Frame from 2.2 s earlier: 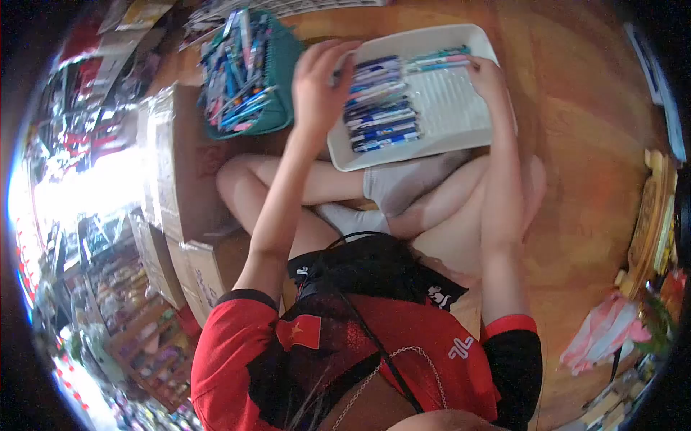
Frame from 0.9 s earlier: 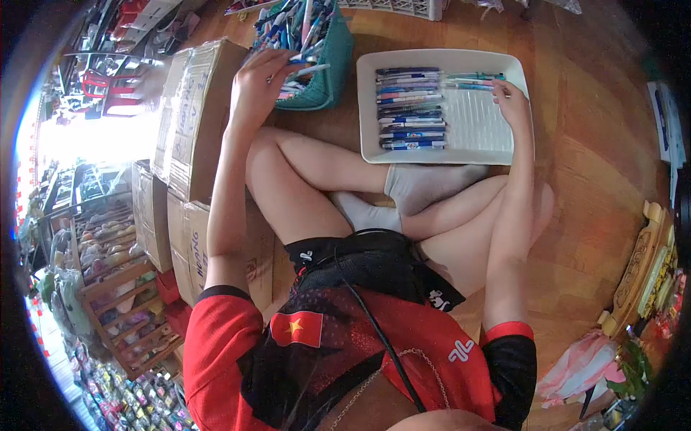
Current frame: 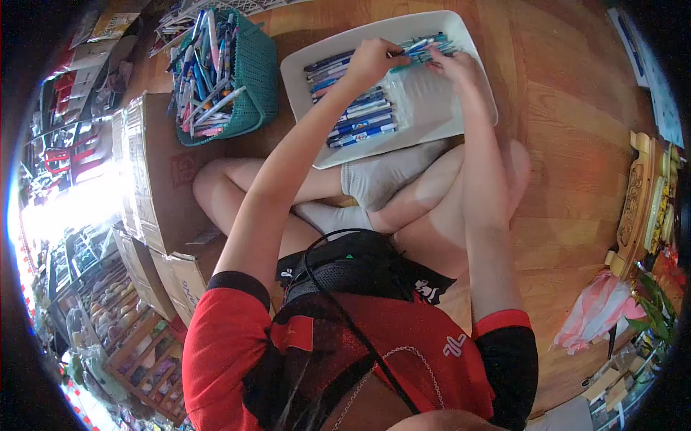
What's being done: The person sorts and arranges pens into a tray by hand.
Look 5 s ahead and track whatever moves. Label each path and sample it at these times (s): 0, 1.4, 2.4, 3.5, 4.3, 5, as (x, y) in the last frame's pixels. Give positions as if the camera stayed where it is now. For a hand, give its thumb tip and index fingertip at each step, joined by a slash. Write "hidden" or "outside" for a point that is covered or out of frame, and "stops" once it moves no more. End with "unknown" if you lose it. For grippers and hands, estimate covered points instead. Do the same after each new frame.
pale blue and white pens: hidden hidden hidden (231, 51) (433, 65) (429, 70)
left hand: (407, 62)/(401, 55) (419, 78)/(417, 69) (313, 69)/(308, 53) (234, 73)/(233, 64) (426, 74)/(426, 65) (423, 81)/(418, 74)
right hand: (429, 49)/(431, 54) (451, 48)/(455, 61) (438, 52)/(437, 44) (445, 46)/(445, 39) (450, 59)/(451, 62) (446, 71)/(447, 64)

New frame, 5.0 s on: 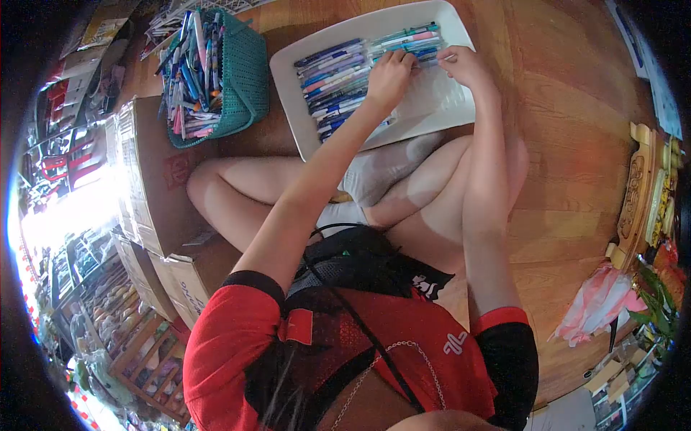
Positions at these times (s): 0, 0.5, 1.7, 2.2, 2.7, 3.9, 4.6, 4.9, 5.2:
pale blue and white pens: (422, 61) (404, 66) (404, 66) (404, 66) (404, 66) (404, 66) hidden hidden hidden
white pen with blue grip: hidden hidden (160, 92) (175, 80) (316, 98) (413, 76) (413, 68) stops
slim white pen: hidden hidden hidden (223, 135) (339, 111) (437, 81) (433, 70) (429, 72) (426, 74)
left hand: (416, 72)/(411, 66) (251, 78)/(256, 67) (162, 98)/(162, 101) (203, 109)/(225, 103) (318, 146)/(326, 132) (394, 89)/(394, 90) (396, 81)/(394, 77) (397, 83)/(398, 72) (408, 86)/(413, 66)
right hand: (440, 61)/(440, 55) (430, 58)/(432, 53) (377, 108)/(370, 104) (253, 134)/(250, 114) (352, 104)/(341, 94) (437, 81)/(438, 71) (430, 85)/(432, 61) stops

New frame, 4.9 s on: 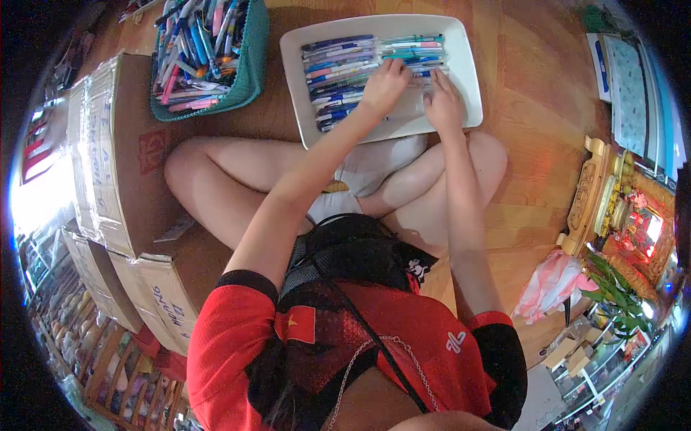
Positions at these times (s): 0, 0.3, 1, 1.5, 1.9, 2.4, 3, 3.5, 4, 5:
slim white pen: (434, 80) (432, 81) (432, 82) (413, 87) (413, 87) (413, 87) (413, 87) (413, 87) hidden hidden
dark navy pen: hidden hidden hidden hidden hidden hidden (187, 10) (193, 8) (427, 101) (410, 84)
blue pen with pale blue cap: hidden hidden hidden hidden hidden (178, 4) (183, 8) (184, 11) (428, 80) (334, 64)
white pen with blue grip: hidden hidden hidden hidden hidden (179, 9) (184, 11) (187, 11) (417, 85) (329, 82)
left hand: (403, 83)/(406, 74) (410, 87)/(418, 71) (413, 82)/(425, 60) (301, 38)/(303, 15) (192, 35)/(171, 38) (191, 26)/(174, 32) (201, 23)/(180, 22) (196, 3)/(195, 13) (424, 97)/(409, 96) (337, 85)/(338, 81)
right hand: (428, 93)/(434, 71) (427, 90)/(435, 67) (432, 89)/(433, 83) (434, 86)/(433, 82) (436, 88)/(433, 84) (435, 87)/(433, 83) (436, 86)/(433, 82) (435, 80)/(436, 75) (428, 90)/(422, 92) (415, 90)/(413, 82)

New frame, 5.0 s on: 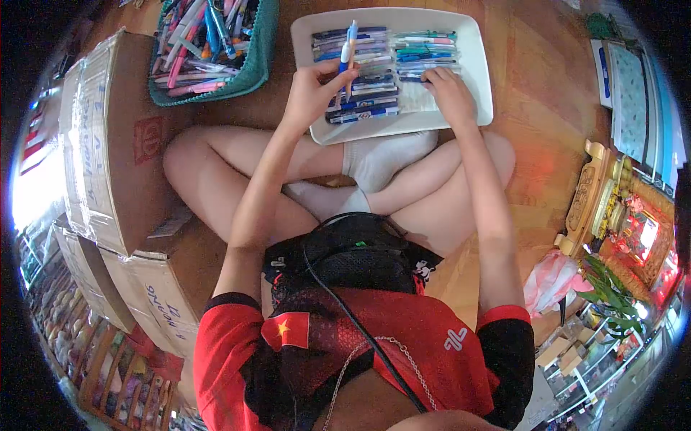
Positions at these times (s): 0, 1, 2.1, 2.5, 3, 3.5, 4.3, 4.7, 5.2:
blue pen with pale blue cap: (352, 52) (421, 84) (434, 79) (434, 79) (434, 79) (434, 79) hidden hidden hidden
white pen with blue grip: (343, 71) (366, 79) (436, 87) (436, 89) (426, 84) (426, 84) (426, 84) hidden hidden
blue patterned pen: hidden hidden hidden hidden hidden (204, 36) (433, 95) (426, 88) (420, 86)
left hand: (354, 74)/(354, 70) (374, 75)/(379, 73) (419, 93)/(420, 89) (427, 91)/(423, 84) (222, 25)/(203, 37) (232, 42)/(208, 47) (421, 105)/(416, 100) (419, 101)/(414, 92) (370, 59)/(361, 53)
right hand: (428, 85)/(426, 77) (429, 90)/(430, 82) (459, 89)/(462, 81) (453, 88)/(455, 82) (458, 76)/(461, 73) (465, 72)/(467, 70) (476, 82)/(476, 80) (451, 97)/(454, 90) (448, 96)/(455, 89)

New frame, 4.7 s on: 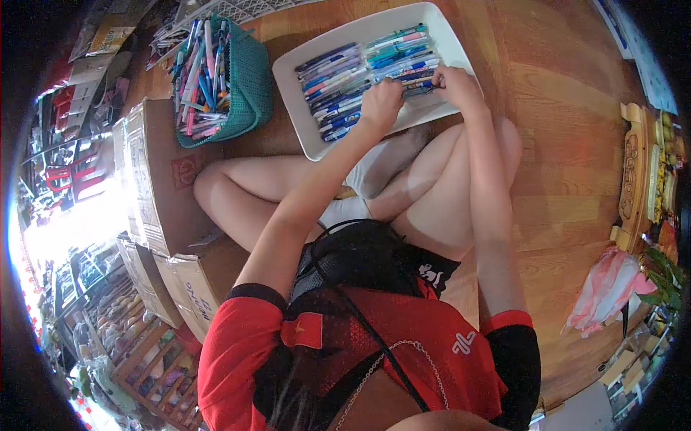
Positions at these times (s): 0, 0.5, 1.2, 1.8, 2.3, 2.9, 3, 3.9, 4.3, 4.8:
gray and blue pen: hidden hidden (207, 68) (352, 53) (435, 87) (427, 102) (427, 100) (414, 106) stops
left hand: (403, 102)/(395, 94) (302, 81)/(296, 79) (214, 71)/(211, 70) (357, 61)/(352, 53) (424, 99)/(416, 94) (412, 108)/(408, 102) (412, 108)/(409, 103) (341, 73)/(339, 67) (210, 59)/(197, 59) (208, 59)/(204, 58)
right hand: (439, 89)/(439, 81) (434, 89)/(438, 79) (431, 80)/(435, 74) (449, 63)/(449, 63) (461, 62)/(459, 60) (446, 70)/(447, 69) (441, 77)/(443, 75) (435, 101)/(433, 95) (434, 95)/(435, 85) (437, 76)/(438, 70)

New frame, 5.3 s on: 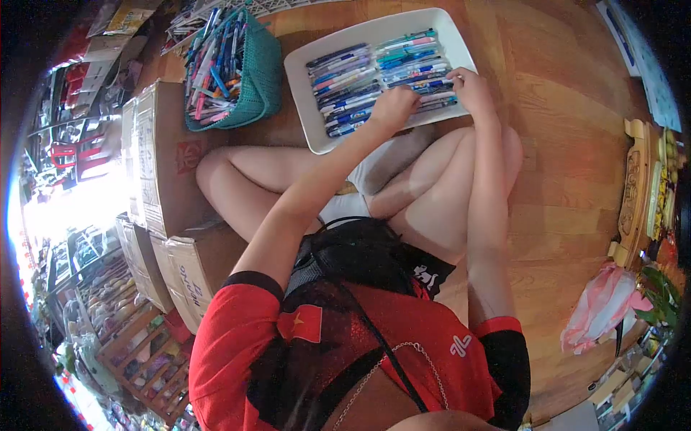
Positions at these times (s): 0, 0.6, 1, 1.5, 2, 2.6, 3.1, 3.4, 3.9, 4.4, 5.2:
white and pink pen: (432, 103) (414, 108) (414, 108) (414, 108) (414, 108) hidden hidden hidden hidden hidden hidden
pen with bright blue cap: hidden hidden hidden (204, 71) (367, 127) (416, 112) (420, 94) (421, 96) (424, 96) (414, 98) (414, 98)
left hand: (418, 104)/(415, 103) (387, 97)/(383, 93) (192, 86)/(189, 87) (212, 68)/(197, 70) (366, 135)/(359, 128) (404, 117)/(402, 113) (409, 97)/(407, 92) (410, 102)/(405, 99) (410, 108)/(409, 103) (236, 73)/(236, 68) (213, 71)/(209, 69)
right hand: (452, 76)/(450, 76) (443, 88)/(446, 85) (441, 89)/(445, 86) (441, 85)/(447, 81) (380, 134)/(378, 124) (429, 110)/(428, 105) (432, 94)/(431, 87) (431, 96)/(431, 92) (434, 103)/(435, 97) (428, 90)/(431, 87) (431, 90)/(432, 87)

